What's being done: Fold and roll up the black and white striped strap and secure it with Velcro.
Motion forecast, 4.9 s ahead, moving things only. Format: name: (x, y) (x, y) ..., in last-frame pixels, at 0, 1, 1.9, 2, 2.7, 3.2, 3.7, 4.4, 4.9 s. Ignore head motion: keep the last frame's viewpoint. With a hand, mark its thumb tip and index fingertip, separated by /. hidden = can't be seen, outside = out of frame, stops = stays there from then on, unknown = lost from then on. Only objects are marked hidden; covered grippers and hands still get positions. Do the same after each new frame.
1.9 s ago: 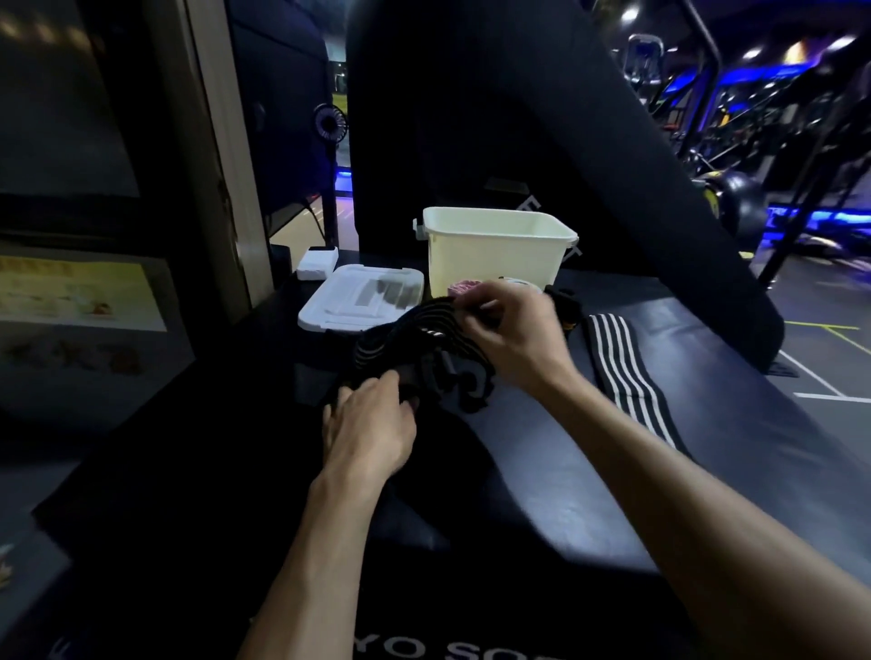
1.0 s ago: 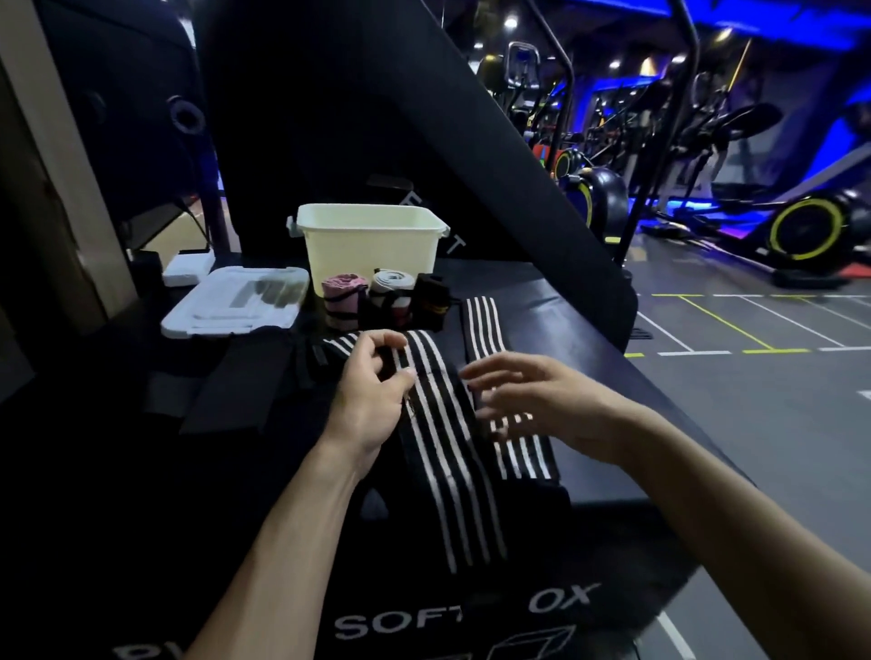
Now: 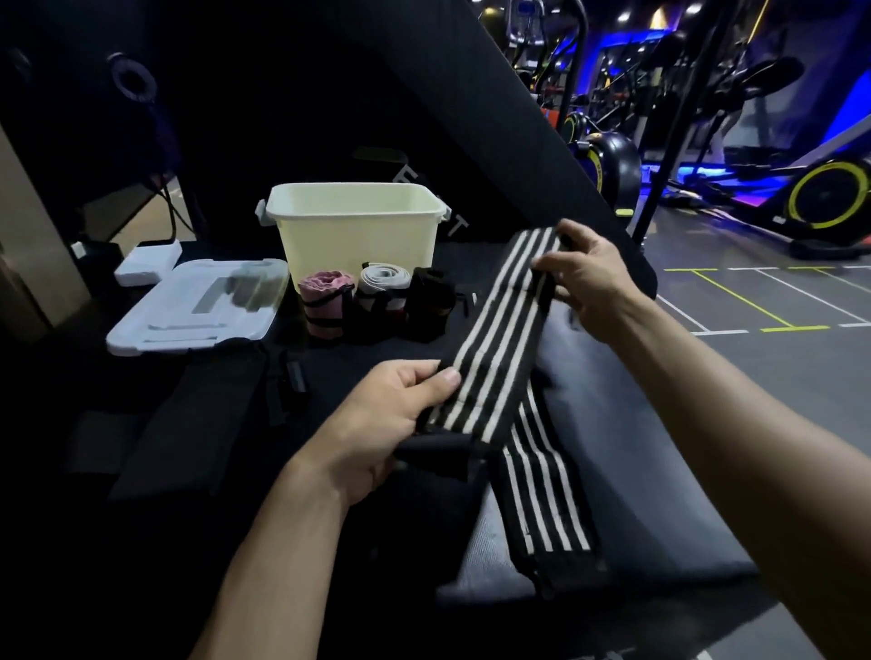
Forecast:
black and white striped strap: (499, 340) (511, 384) (517, 408) (525, 418) (558, 465) (561, 456) (560, 457) (558, 466) (560, 475)
left hand: (457, 381)/(478, 398) (512, 442)/(512, 491) (523, 475)/(522, 473) (536, 479)/(535, 493) (565, 557)/(565, 543) (583, 545)/(607, 510) (605, 564)/(618, 514) (583, 574)/(604, 542) (565, 542)/(572, 532)
right hand: (532, 265)/(555, 222) (526, 330)/(501, 309) (514, 417)/(525, 417) (549, 436)/(557, 446) outside/(579, 627) (634, 572)/(654, 575) (629, 568)/(663, 557) (618, 573)/(621, 546) (611, 598)/(612, 597)

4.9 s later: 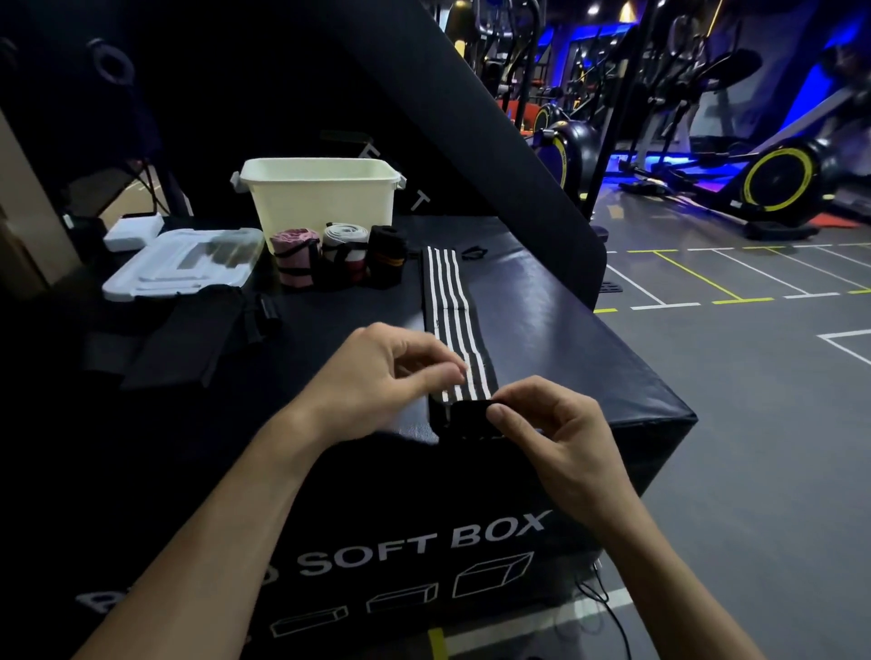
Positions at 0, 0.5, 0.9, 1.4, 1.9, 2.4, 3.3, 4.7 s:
black and white striped strap: (456, 333) (463, 341) (467, 343) (473, 337) (480, 315) (490, 314) (474, 326) (470, 324)
left hand: (457, 375)/(464, 371) (462, 349)/(468, 347) (460, 322)/(453, 319) (454, 323)/(432, 320) (456, 291)/(447, 303) (496, 391)/(498, 394) (492, 428)/(490, 419) (488, 409)/(475, 417)
right hand: (489, 412)/(489, 410) (486, 439)/(486, 439) (495, 442)/(497, 440) (512, 429)/(513, 428) (510, 399)/(510, 398) (508, 404)/(508, 402) (508, 435)/(521, 441) (499, 413)/(513, 429)

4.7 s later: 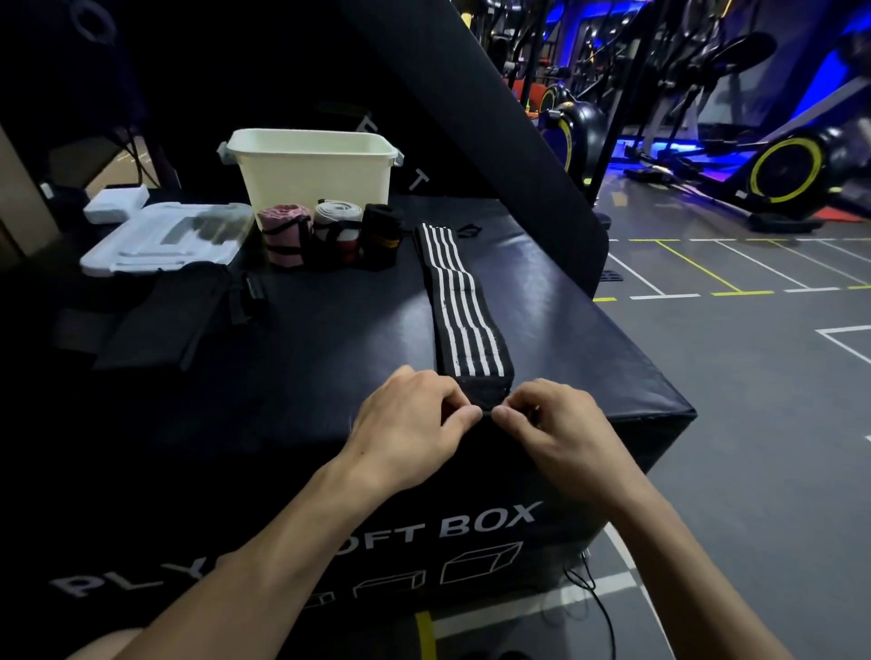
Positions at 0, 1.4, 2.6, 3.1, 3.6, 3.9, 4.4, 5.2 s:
black and white striped strap: (464, 310) (460, 309) (460, 306) (461, 311) (460, 311) (461, 307) (472, 315) (470, 329)
left hand: (480, 401)/(466, 409) (481, 391)/(474, 397) (485, 388)/(470, 386) (481, 384)/(469, 383) (468, 365)/(452, 382) (471, 354)/(472, 346) (487, 348)/(487, 325) (485, 293)/(481, 279)
right hand: (491, 405)/(506, 422) (491, 396)/(499, 407) (483, 399)/(486, 386) (487, 374)/(492, 396) (477, 382)/(479, 376) (471, 394)/(474, 370) (479, 401)/(480, 391) (484, 390)/(481, 387)

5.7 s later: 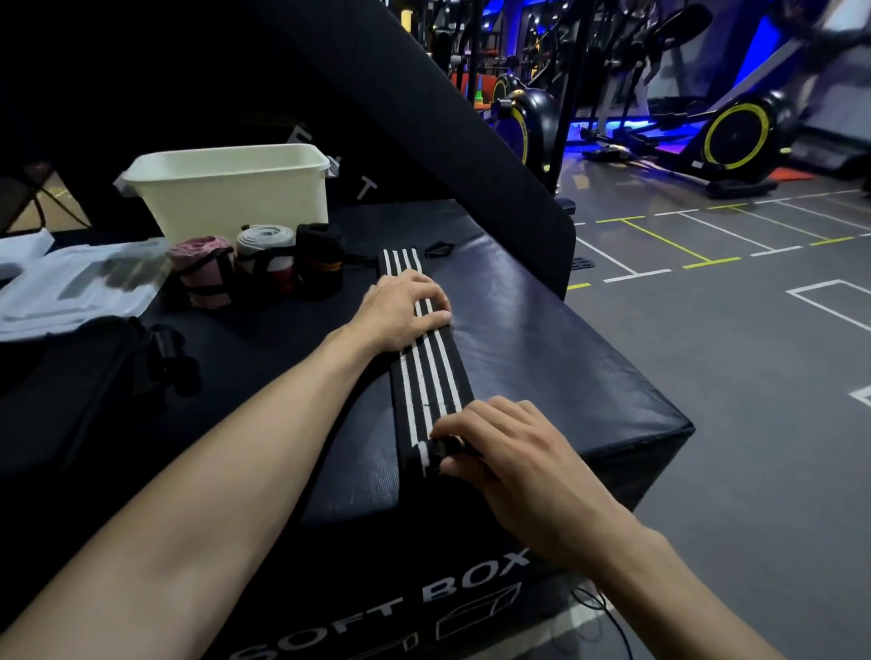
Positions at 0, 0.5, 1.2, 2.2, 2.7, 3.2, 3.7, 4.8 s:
left hand: (449, 314)/(447, 312) (451, 342)/(460, 331) (458, 348)/(454, 348) (459, 339)/(458, 340) (466, 343)/(457, 341) (458, 332)/(445, 316) (446, 318)/(436, 297) (451, 324)/(452, 324)
right hand: (441, 453)/(436, 433) (433, 431)/(432, 434) (426, 407)/(429, 422) (421, 436)/(418, 403) (420, 438)/(425, 428) (417, 423)/(421, 431) (418, 392)/(417, 393) (414, 442)/(418, 408)

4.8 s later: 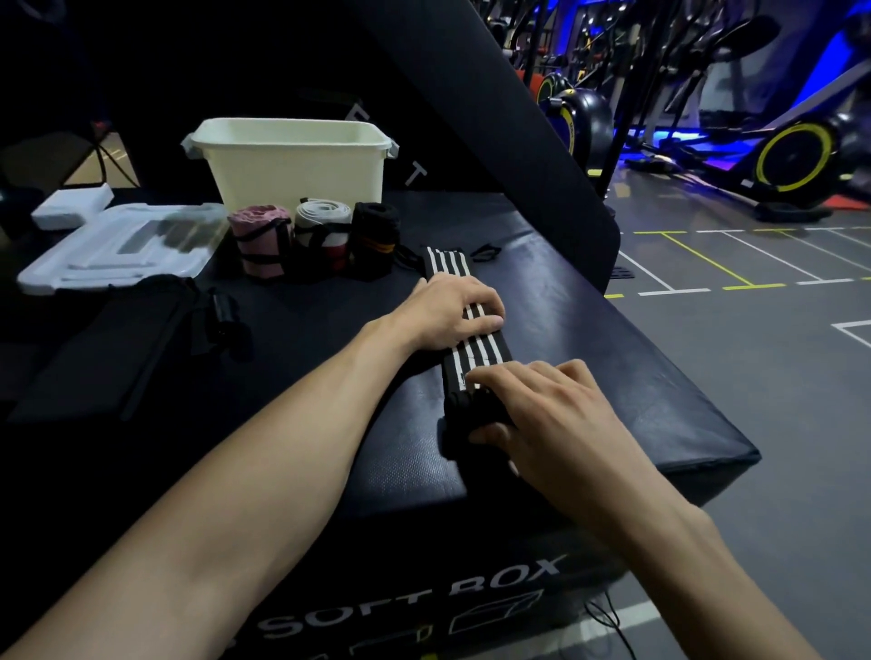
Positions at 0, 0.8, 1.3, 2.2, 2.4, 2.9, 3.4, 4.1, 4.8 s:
black and white striped strap: (475, 357) (474, 360) (472, 344) (468, 338) (468, 348) (471, 362) (468, 363) (475, 358) (474, 377)
left hand: (506, 318)/(505, 319) (511, 329)/(497, 309) (507, 320)/(477, 286) (492, 316)/(473, 290) (479, 327)/(477, 302) (488, 337)/(496, 320) (491, 335)/(498, 320) (482, 317)/(479, 308) (491, 339)/(475, 324)
right hand: (473, 433)/(475, 399) (469, 392)/(473, 386) (465, 361)/(467, 378) (472, 407)/(473, 358) (466, 410)/(469, 369) (468, 390)/(461, 397) (465, 354)/(455, 323) (471, 420)/(469, 357) (453, 394)/(461, 371)

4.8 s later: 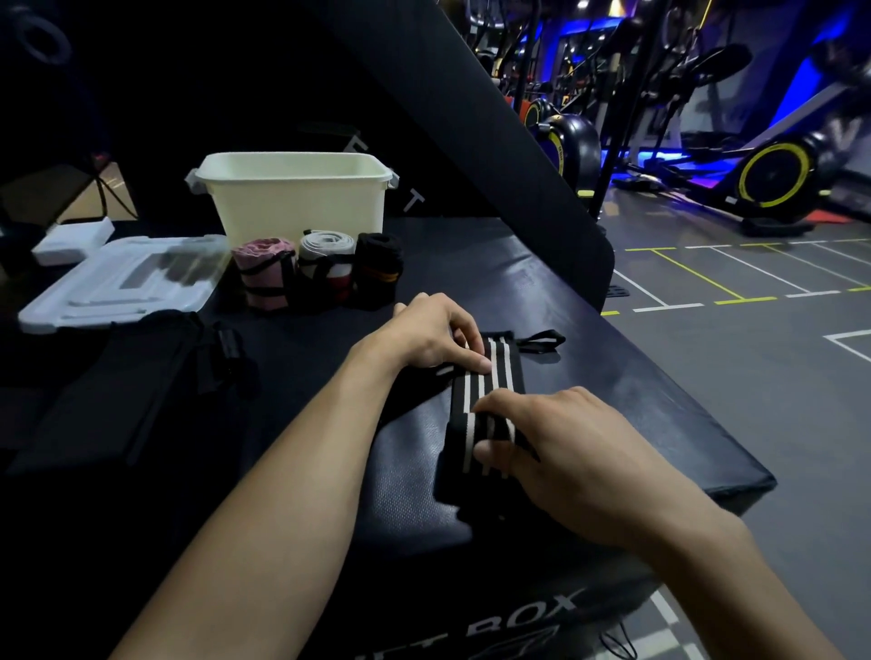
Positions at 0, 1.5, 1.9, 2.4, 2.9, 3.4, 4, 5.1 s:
black and white striped strap: (486, 408) (474, 414) (473, 404) (484, 390) (499, 374) (543, 351) (605, 355) (616, 376)
left hand: (499, 368)/(483, 353) (489, 378)/(480, 363) (489, 379)/(479, 367) (483, 370)/(478, 366) (478, 348)/(472, 360) (498, 283)/(508, 338) (565, 349)/(562, 337) (574, 362)/(575, 341)
right hand: (470, 430)/(475, 405) (465, 476)/(480, 401) (473, 389)/(487, 374) (485, 360)/(496, 353) (475, 417)/(500, 344) (520, 367)/(549, 345) (626, 343)/(585, 348) (633, 354)/(582, 363)

